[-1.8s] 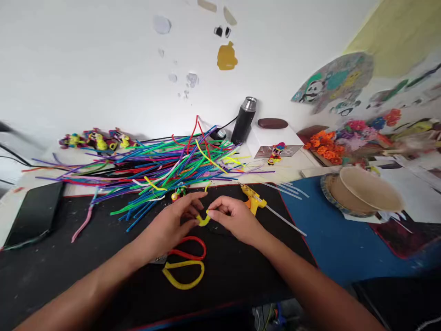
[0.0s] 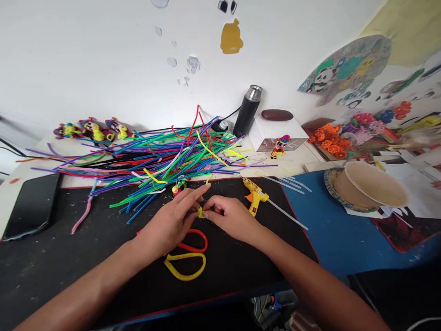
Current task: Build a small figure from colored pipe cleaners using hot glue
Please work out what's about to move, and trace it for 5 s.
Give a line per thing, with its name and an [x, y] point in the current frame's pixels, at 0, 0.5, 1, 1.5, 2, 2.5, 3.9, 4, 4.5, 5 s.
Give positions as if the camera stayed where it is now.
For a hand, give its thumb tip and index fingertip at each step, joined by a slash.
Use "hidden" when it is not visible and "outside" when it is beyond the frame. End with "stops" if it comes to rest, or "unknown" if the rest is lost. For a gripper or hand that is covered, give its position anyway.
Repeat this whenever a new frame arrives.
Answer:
small bent yellow pipe cleaner: [201, 213] [201, 207] [201, 191] [203, 187] [203, 186] [205, 186] [203, 176] [202, 171] [211, 178] [207, 181]
left hand: [195, 210]/[211, 186] [191, 205]/[204, 179] [193, 191]/[199, 162] [193, 189]/[199, 161] [194, 187]/[201, 161] [196, 188]/[207, 164] [195, 177]/[195, 150] [195, 174]/[193, 148] [203, 183]/[207, 170] [203, 187]/[205, 179]
right hand: [203, 214]/[204, 216] [207, 204]/[204, 203] [201, 191]/[202, 193] [202, 186]/[204, 190] [205, 185]/[205, 189] [206, 184]/[205, 187] [211, 167]/[210, 176] [210, 163]/[210, 173] [219, 169]/[218, 179] [216, 173]/[214, 182]

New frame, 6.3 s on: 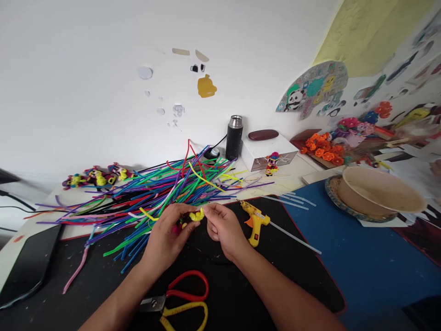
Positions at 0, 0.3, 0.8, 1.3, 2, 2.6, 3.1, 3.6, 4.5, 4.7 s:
left hand: [197, 220]/[197, 212] [198, 221]/[197, 216] [198, 221]/[197, 215] [197, 221]/[199, 216] [190, 211]/[190, 205] [194, 215]/[194, 212] stops

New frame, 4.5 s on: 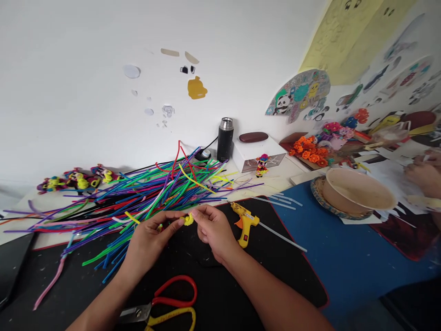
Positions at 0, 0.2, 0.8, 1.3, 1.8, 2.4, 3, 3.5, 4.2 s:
left hand: [186, 219]/[185, 217] [185, 219]/[183, 217] [186, 220]/[184, 219] [183, 218]/[182, 217] [185, 220]/[181, 212] [186, 226]/[186, 212] [186, 225]/[184, 215] [180, 223]/[178, 218] [179, 222]/[178, 223]
right hand: [192, 210]/[195, 218] [193, 208]/[195, 215] [191, 211]/[193, 218] [193, 206]/[195, 216] [189, 211]/[192, 219] [187, 215]/[190, 223] [186, 216]/[188, 223] [189, 213]/[192, 219] [186, 216]/[189, 219]

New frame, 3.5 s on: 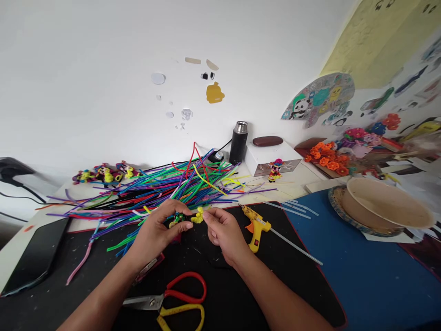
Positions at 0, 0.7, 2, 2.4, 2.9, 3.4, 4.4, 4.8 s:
small bent yellow pipe cleaner: [198, 216] [198, 216] [202, 211] [213, 203] [212, 203] [211, 203] [213, 221] [214, 222]
green, yellow and magenta pipe cleaner figure: [177, 221] [177, 221] [184, 228] [209, 223] [204, 225] stops
pile of colored pipe cleaners: [162, 190] [162, 190] [164, 191] [164, 190] [164, 190] [164, 189] [147, 194] [147, 194]
left hand: [193, 221]/[191, 215] [193, 219]/[191, 221] [171, 220]/[190, 217] [198, 225]/[207, 215] [191, 229]/[196, 215] [178, 210]/[180, 215] [210, 233]/[219, 209] [205, 235]/[221, 210]
right hand: [202, 212]/[204, 218] [200, 215]/[202, 218] [204, 209]/[206, 215] [217, 201]/[217, 207] [215, 202]/[217, 208] [215, 202]/[217, 207] [214, 216]/[221, 224] [214, 217]/[222, 224]

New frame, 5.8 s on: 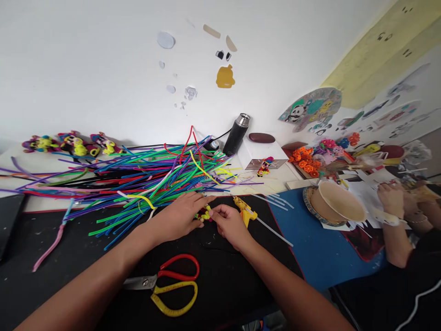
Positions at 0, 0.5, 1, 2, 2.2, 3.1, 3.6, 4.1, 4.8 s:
small bent yellow pipe cleaner: [206, 213] [210, 210] [212, 206] [209, 199] [207, 195] [215, 210] [211, 206] [208, 199] [211, 198]
yellow hot glue gun: [245, 211] [245, 211] [245, 211] [245, 211] [245, 211] [243, 212] [250, 212] [243, 208] [232, 191]
left hand: [199, 221]/[216, 200] [205, 222]/[214, 195] [212, 212]/[207, 210] [213, 202]/[205, 202] [210, 199]/[202, 197] [213, 213]/[209, 214] [211, 209]/[207, 207] [210, 201]/[205, 199] [214, 200]/[209, 189]
right hand: [206, 210]/[210, 216] [212, 207]/[215, 213] [217, 204]/[216, 210] [213, 206]/[209, 211] [229, 213]/[223, 218] [238, 218]/[246, 229] [248, 217]/[251, 229] [243, 212]/[238, 218] [227, 193]/[223, 211]

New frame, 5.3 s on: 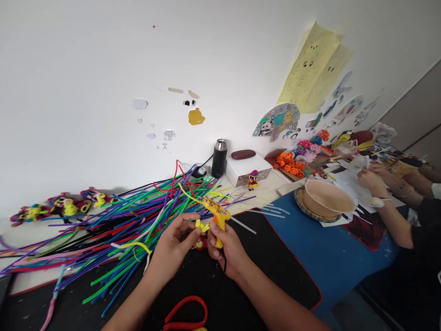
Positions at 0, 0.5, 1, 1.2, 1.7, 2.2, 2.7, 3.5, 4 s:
small bent yellow pipe cleaner: [202, 226] [202, 226] [202, 228] [201, 226] [193, 222] stops
yellow hot glue gun: [218, 214] [218, 215] [217, 217] [216, 217] [236, 216] [231, 222] [228, 225] stops
left hand: [204, 228]/[201, 219] [203, 228]/[203, 220] [204, 229]/[205, 222] [200, 227]/[201, 218] [191, 223]/[190, 222] [188, 224]/[192, 220] stops
right hand: [211, 222]/[213, 232] [209, 224]/[212, 233] [208, 225]/[212, 238] [214, 220]/[211, 238] [236, 220]/[221, 223] [229, 226]/[221, 235] [223, 230]/[227, 246] [221, 231]/[233, 259] [221, 232]/[233, 261]

